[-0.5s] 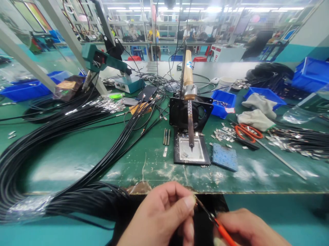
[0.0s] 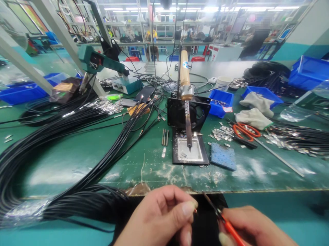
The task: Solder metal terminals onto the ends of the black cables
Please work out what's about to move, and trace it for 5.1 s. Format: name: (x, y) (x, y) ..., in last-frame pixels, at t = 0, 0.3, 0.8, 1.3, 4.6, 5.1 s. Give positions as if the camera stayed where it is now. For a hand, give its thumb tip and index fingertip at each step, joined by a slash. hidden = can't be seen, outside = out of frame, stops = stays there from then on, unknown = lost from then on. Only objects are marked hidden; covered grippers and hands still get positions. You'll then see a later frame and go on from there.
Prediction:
large red-handled scissors: hidden hidden (228, 226) (230, 227) (255, 161) (255, 161)
cable end with small metal terminal: (194, 208) (196, 215) (199, 217) (200, 219) (197, 210) (197, 209)
left hand: (195, 202)/(194, 213) (196, 207)/(197, 219) (198, 205)/(197, 222) (198, 206)/(197, 225) unknown

